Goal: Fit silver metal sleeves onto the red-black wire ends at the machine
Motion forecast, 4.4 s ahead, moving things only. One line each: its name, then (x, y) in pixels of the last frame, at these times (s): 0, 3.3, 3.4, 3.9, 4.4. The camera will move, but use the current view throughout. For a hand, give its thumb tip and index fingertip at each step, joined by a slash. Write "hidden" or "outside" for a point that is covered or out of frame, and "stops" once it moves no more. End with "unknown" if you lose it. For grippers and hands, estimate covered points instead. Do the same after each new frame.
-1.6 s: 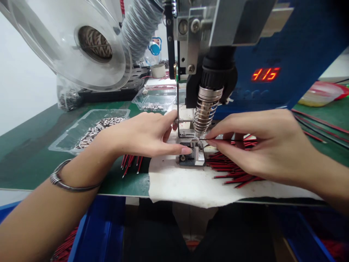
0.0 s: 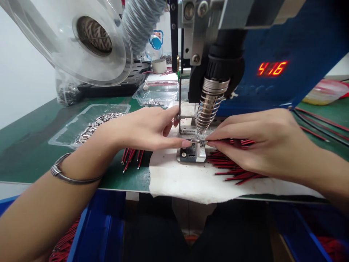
left hand: (188, 146)/(178, 130) (184, 118)/(166, 129) (183, 118)/(166, 128) (184, 124)/(168, 127) (130, 118)/(126, 116)

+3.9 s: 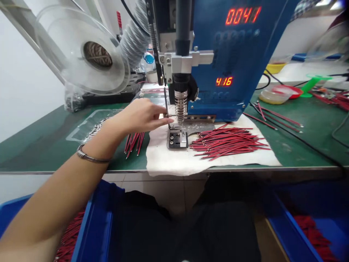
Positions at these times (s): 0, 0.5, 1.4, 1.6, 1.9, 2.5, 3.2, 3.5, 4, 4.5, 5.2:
red-black wire: (195, 133) (195, 133) (195, 134) (193, 133) (189, 135) (188, 132) (186, 133) stops
small silver metal sleeve: hidden hidden hidden hidden hidden hidden (171, 139) (177, 130) stops
left hand: (170, 121)/(159, 124) (130, 119)/(126, 118) (117, 131)/(114, 133) (120, 130)/(113, 134) (129, 117)/(124, 121) (162, 147)/(163, 148) (172, 142)/(168, 142) (177, 135)/(172, 141) (178, 131)/(167, 138) (177, 131)/(168, 139) (179, 129)/(166, 137)

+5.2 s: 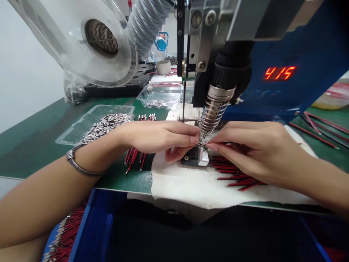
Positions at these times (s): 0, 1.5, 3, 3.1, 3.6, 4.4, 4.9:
left hand: (202, 142)/(182, 153) (200, 144)/(184, 158) (201, 145)/(183, 155) (202, 144)/(185, 155) (201, 145)/(185, 156) (203, 144)/(190, 153) (203, 145)/(187, 154)
right hand: (214, 146)/(208, 151) (215, 144)/(212, 148) (206, 142)/(212, 152) (206, 142)/(213, 152) (205, 141)/(214, 152) (200, 143)/(214, 152) (202, 143)/(214, 152)

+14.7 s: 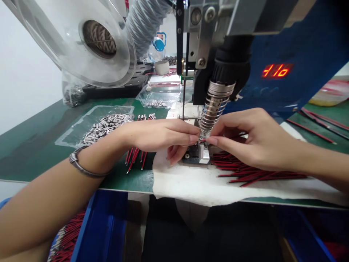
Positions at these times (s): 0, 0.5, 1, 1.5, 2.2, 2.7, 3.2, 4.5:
left hand: (201, 142)/(183, 156) (202, 144)/(183, 153) (201, 142)/(186, 155) (201, 143)/(189, 152) (201, 142)/(187, 150) (202, 142)/(187, 151) (203, 142)/(184, 155) (202, 141)/(183, 155)

